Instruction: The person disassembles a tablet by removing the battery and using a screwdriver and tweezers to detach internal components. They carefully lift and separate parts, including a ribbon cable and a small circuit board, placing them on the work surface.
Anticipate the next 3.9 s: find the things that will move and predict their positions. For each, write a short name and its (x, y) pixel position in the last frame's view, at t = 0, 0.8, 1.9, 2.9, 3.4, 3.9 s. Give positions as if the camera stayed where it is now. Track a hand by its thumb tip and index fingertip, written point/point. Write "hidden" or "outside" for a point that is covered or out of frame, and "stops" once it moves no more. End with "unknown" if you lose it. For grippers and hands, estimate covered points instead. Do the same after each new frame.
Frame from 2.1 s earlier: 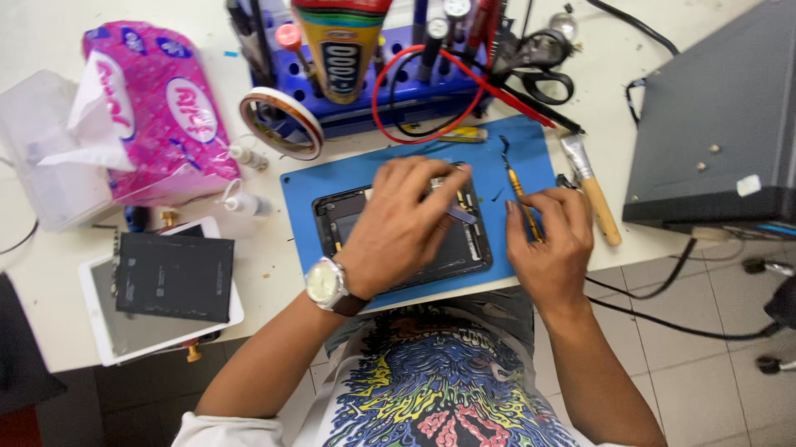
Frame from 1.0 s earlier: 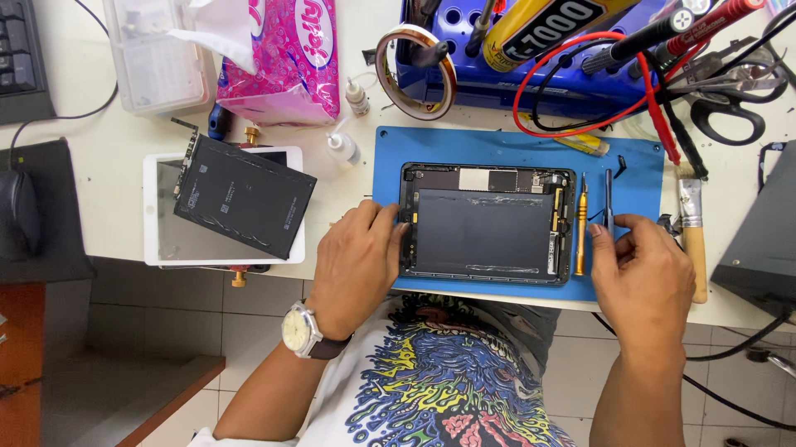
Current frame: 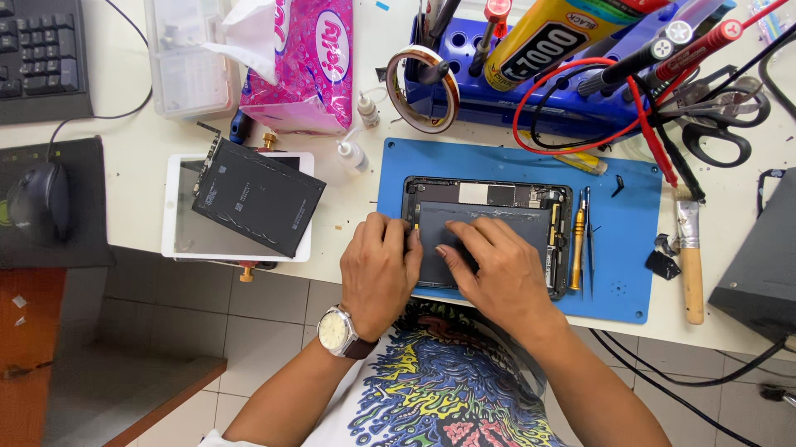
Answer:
left hand: (412, 234)/(405, 232) (411, 234)/(406, 230) (407, 235)/(405, 229) (406, 249)/(404, 221) (407, 248)/(404, 220) (425, 231)/(421, 201)
right hand: (443, 246)/(446, 228) (440, 242)/(447, 230) (443, 246)/(449, 233) (422, 212)/(424, 209) (420, 213)/(423, 212) (442, 204)/(425, 190)

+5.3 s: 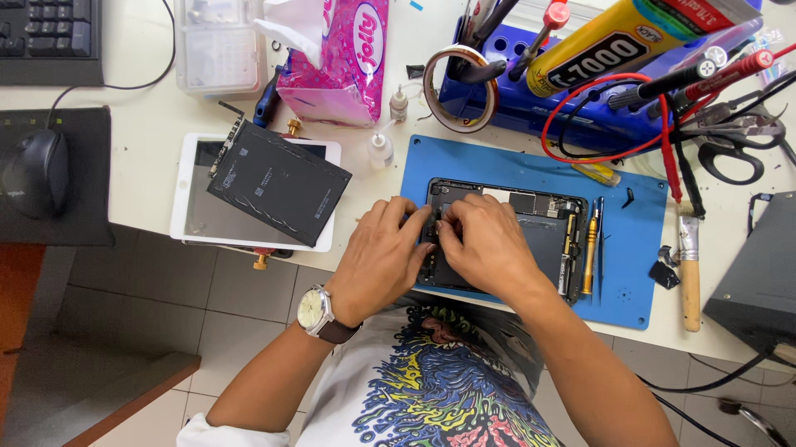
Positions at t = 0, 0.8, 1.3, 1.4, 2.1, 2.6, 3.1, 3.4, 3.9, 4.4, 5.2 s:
left hand: (427, 244)/(429, 210) (419, 227)/(428, 202) (432, 204)/(442, 186) (430, 204)/(441, 186) (429, 202)/(436, 185) (418, 202)/(431, 187) (426, 209)/(426, 193) (426, 211)/(425, 195) (426, 209)/(424, 193) (419, 212)/(423, 195) (428, 209)/(425, 197)
right hand: (444, 226)/(447, 227) (452, 213)/(443, 203) (462, 206)/(455, 189) (461, 207)/(454, 189) (451, 205)/(448, 192) (448, 200)/(443, 189) (444, 190)/(444, 186) (440, 190)/(446, 191) (441, 188)/(442, 187) (436, 189)/(438, 191) (459, 233)/(455, 231)

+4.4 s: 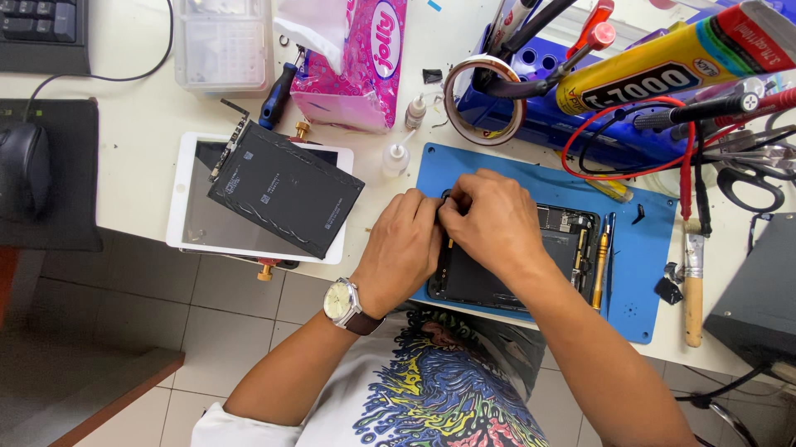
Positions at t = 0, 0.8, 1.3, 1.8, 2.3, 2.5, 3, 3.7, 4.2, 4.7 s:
left hand: (434, 224)/(438, 207) (444, 222)/(440, 209) (441, 233)/(447, 218) (439, 302)/(444, 246) stops
right hand: (452, 202)/(453, 203) (476, 249)/(472, 247) (468, 268)/(463, 252) (462, 269)/(451, 253) (458, 260)/(459, 240) (455, 263)/(451, 245) (452, 250)/(447, 250) (454, 247)/(455, 254) (460, 265)/(447, 248) (464, 238)/(451, 230)

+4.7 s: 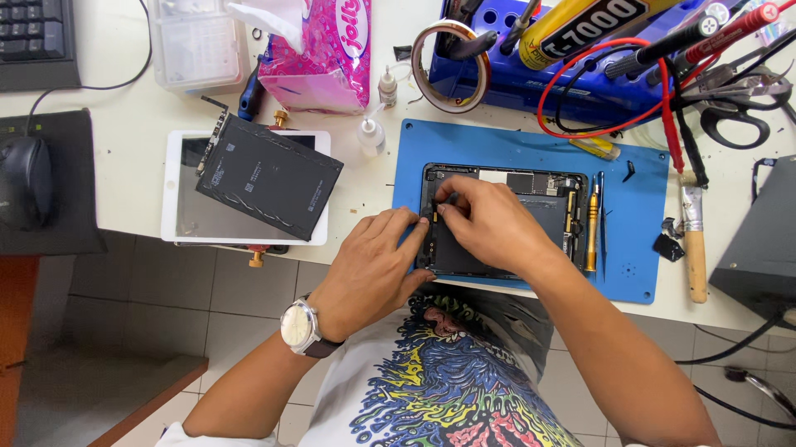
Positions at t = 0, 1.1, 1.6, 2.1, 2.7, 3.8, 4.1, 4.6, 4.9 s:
narrow circuit board with metal shields: (505, 183) (505, 183) (505, 183) (505, 183) (505, 183) (482, 184) stops
small black component strip with ribbon cable: (432, 223) (432, 225) (433, 223) (439, 234) (432, 237) (436, 251) (451, 270) (453, 277) (447, 225)
left hand: (428, 272)/(426, 222) (430, 263)/(429, 218) (423, 220)/(434, 197) (435, 217)/(429, 209) (429, 216)/(429, 211) (458, 253)/(435, 210) (458, 254)/(434, 209) (459, 258)/(433, 208) (452, 212)/(426, 209)
right hand: (448, 207)/(435, 202) (444, 213)/(437, 209) (444, 213)/(438, 198) (457, 222)/(452, 212) (460, 246)/(451, 224) (481, 193)/(485, 179) (477, 186)/(481, 180) (478, 185)/(486, 178) (481, 184)/(490, 179)

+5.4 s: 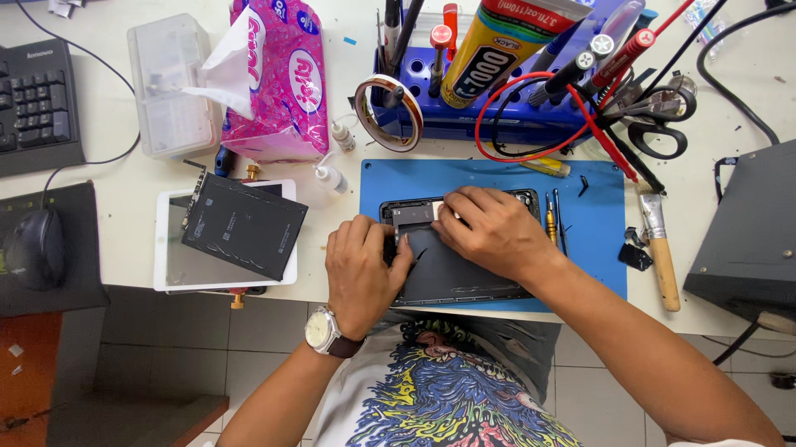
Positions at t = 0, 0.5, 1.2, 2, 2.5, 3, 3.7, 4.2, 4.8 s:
dark blue tweezers: (560, 226) (560, 226) (560, 226) (560, 226) (560, 226) (560, 226) (560, 226) (560, 226) (599, 228)
narrow circuit board with metal shields: (440, 211) (438, 213) (466, 213) stops
left hand: (403, 239)/(392, 237) (401, 240)/(390, 233) (427, 234)/(411, 214) (427, 229)/(420, 215) (429, 229)/(422, 213) stops
right hand: (437, 215)/(446, 212) (434, 218)/(440, 204) (524, 240)/(551, 212) (522, 233)/(545, 214) (550, 255)/(552, 226) (542, 256)/(550, 229) (592, 259)/(590, 244) (575, 256)/(574, 242) (597, 252)/(591, 234)

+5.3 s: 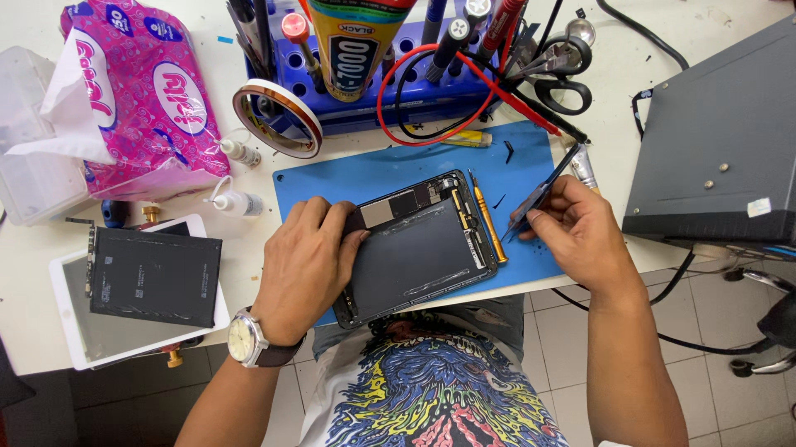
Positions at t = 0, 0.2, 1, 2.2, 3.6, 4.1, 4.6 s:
dark blue tweezers: (541, 194) (539, 192) (546, 183) (544, 183) (514, 192) stops
right hand: (529, 215)/(525, 201) (527, 215)/(526, 198) (528, 209)/(532, 192) (504, 192)/(531, 181) (482, 184)/(478, 178) (482, 184)/(474, 178) (477, 180)/(469, 177)

